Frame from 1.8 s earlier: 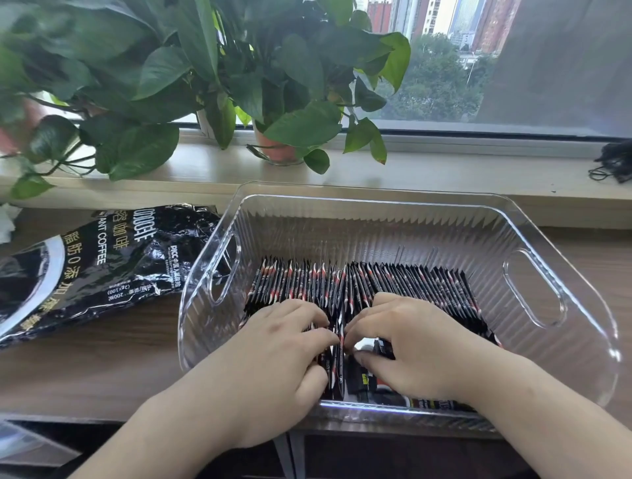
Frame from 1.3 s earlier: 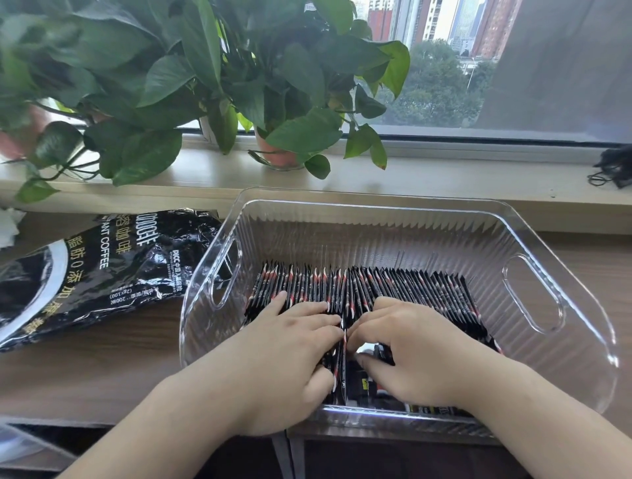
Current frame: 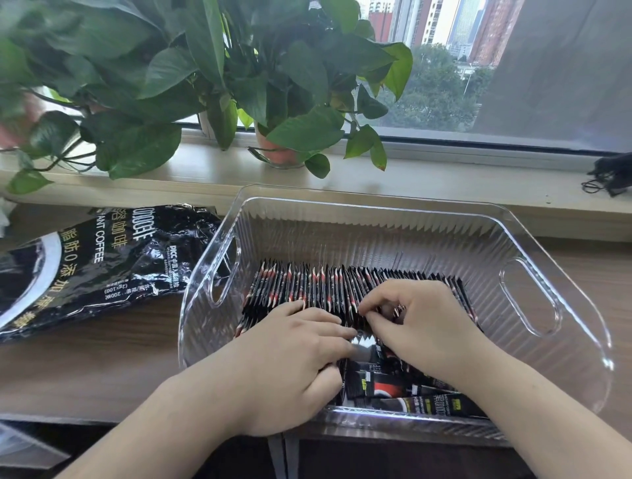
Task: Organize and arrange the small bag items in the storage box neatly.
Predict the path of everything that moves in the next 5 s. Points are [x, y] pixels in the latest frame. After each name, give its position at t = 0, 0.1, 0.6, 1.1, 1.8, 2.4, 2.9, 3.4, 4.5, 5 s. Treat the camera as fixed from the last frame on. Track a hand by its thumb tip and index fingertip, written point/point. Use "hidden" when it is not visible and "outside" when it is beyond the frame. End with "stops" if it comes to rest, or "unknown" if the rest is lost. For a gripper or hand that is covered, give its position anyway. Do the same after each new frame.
small bunch of black coffee sachets: hidden hidden hidden hidden hidden hidden hidden [432, 365] [433, 345] [436, 352]
left hand: [341, 359]/[368, 340] [343, 360]/[372, 344] [341, 362]/[370, 350] [344, 359]/[373, 346] [347, 366]/[371, 351] [333, 343]/[310, 368] [325, 342]/[319, 357] [337, 356]/[369, 339] [338, 365]/[365, 364] [337, 365]/[365, 366]
right hand: [371, 311]/[358, 311] [386, 295]/[376, 292] [382, 298]/[367, 284] [388, 320]/[379, 320] [350, 327]/[335, 318] [349, 344]/[326, 352] [344, 369]/[345, 360] [392, 344]/[386, 324] [434, 369]/[419, 329] [427, 356]/[418, 332]

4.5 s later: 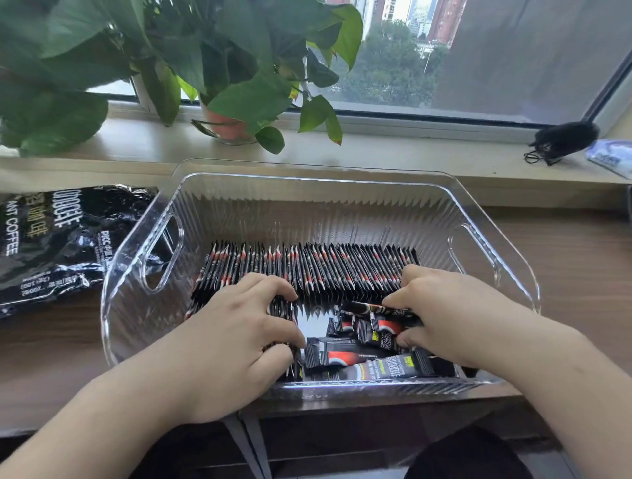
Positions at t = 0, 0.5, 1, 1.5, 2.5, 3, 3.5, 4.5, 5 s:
small bunch of black coffee sachets: [387, 313] [389, 319] [341, 327] [311, 338] [307, 341] [302, 347] hidden hidden hidden
left hand: [287, 341]/[320, 338] [287, 341]/[320, 340] [288, 340]/[321, 340] [283, 338]/[300, 349] [282, 329]/[311, 311] [285, 334]/[324, 326] [291, 340]/[329, 329] stops
right hand: [388, 336]/[376, 299] [381, 324]/[374, 302] [326, 324]/[380, 306] [294, 327]/[325, 331] [306, 337]/[318, 349] [311, 342]/[315, 353] [341, 360]/[333, 325] [357, 369]/[334, 322] [348, 370]/[344, 344]

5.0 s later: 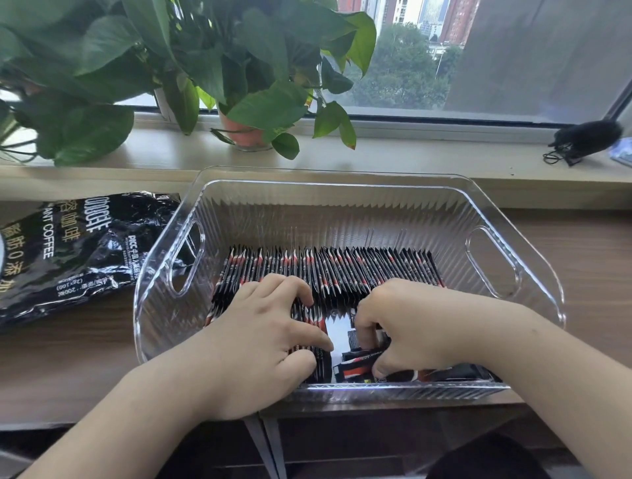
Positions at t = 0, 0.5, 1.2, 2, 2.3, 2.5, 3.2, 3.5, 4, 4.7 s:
black coffee sachet with red band: [373, 363] [384, 294] [337, 348] [345, 352] stops
left hand: [312, 345]/[347, 332] [312, 344]/[347, 334] [309, 343]/[335, 328] [317, 346]/[353, 327] [315, 346]/[355, 327] [314, 346]/[355, 330] stops
right hand: [365, 372]/[361, 346] [351, 286]/[381, 283] [328, 344]/[340, 344] [360, 331]/[365, 329] [372, 337]/[366, 335] [399, 316]/[388, 317] [412, 342]/[441, 326] [419, 372]/[397, 329] [399, 377]/[372, 334] [407, 382]/[414, 361]

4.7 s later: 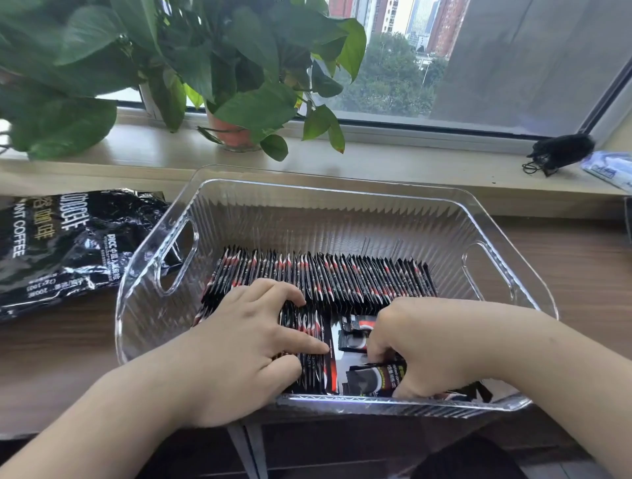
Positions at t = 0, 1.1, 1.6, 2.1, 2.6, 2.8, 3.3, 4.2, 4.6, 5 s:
bunch of black coffee sachets with yellow labels: [397, 377] [400, 315] [360, 329] [346, 332] [349, 336] [342, 335] [339, 338] [343, 337] [339, 334] [337, 334]
left hand: [298, 351]/[343, 335] [301, 346]/[337, 315] [302, 343]/[336, 313] [305, 343]/[335, 316] [300, 342]/[331, 314] [300, 344]/[331, 314] [298, 345]/[324, 312] [303, 349]/[337, 303] [304, 351]/[341, 319] [302, 349]/[336, 321]
right hand: [392, 385]/[399, 363] [382, 306]/[413, 274] [330, 319]/[355, 304] [340, 339]/[387, 324] [329, 337]/[376, 322] [315, 331]/[363, 328] [318, 322]/[360, 333] [329, 321]/[340, 314] [323, 312]/[341, 316] [307, 314]/[327, 320]

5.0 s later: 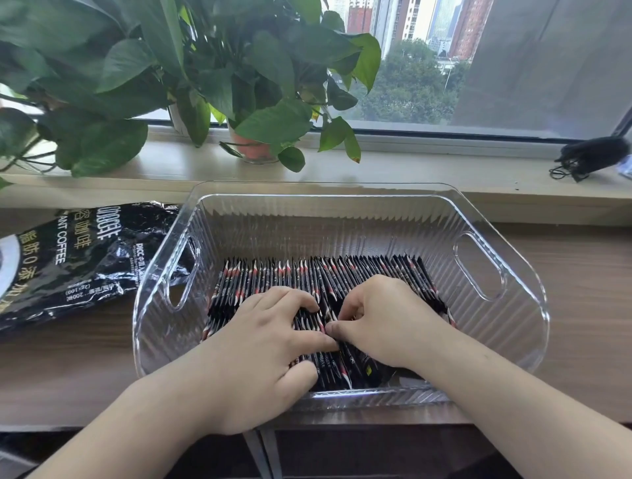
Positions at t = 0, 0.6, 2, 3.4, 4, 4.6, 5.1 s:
bunch of black coffee sachets with yellow labels: [349, 344] [348, 354] [349, 356] [347, 352] [349, 353] [351, 354] [352, 358]
left hand: [313, 357]/[349, 330] [312, 352]/[344, 316] [318, 358]/[352, 329] [317, 358]/[350, 327] [318, 356]/[344, 318] [327, 356]/[364, 312] [339, 342]/[366, 311]
right hand: [320, 322]/[340, 329] [332, 341]/[360, 358] [342, 347]/[383, 355] [338, 351]/[381, 349] [341, 328]/[377, 360] [346, 338]/[368, 362] [367, 312]/[367, 324]

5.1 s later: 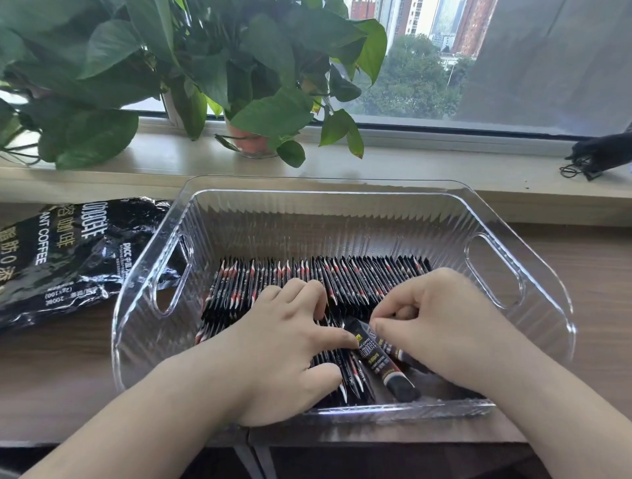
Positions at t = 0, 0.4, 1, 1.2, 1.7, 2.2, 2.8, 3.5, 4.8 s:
black coffee sachet with yellow label: [380, 360] [383, 361] [385, 357] [378, 357] [371, 362] [379, 370] [387, 384] [378, 374] [375, 376]
left hand: [340, 354]/[369, 318] [338, 356]/[371, 320] [336, 357]/[370, 320] [338, 357]/[371, 320] [340, 346]/[358, 302] [340, 357]/[384, 318] [344, 367]/[389, 332] [363, 335]/[356, 315] [339, 310]/[359, 295]
right hand: [371, 320]/[370, 333] [354, 348]/[361, 328] [379, 352]/[402, 358] [360, 344]/[397, 349] [350, 351]/[367, 336] [358, 354]/[369, 359] [375, 367]/[369, 359] [368, 361]/[384, 378] [368, 355]/[387, 375]

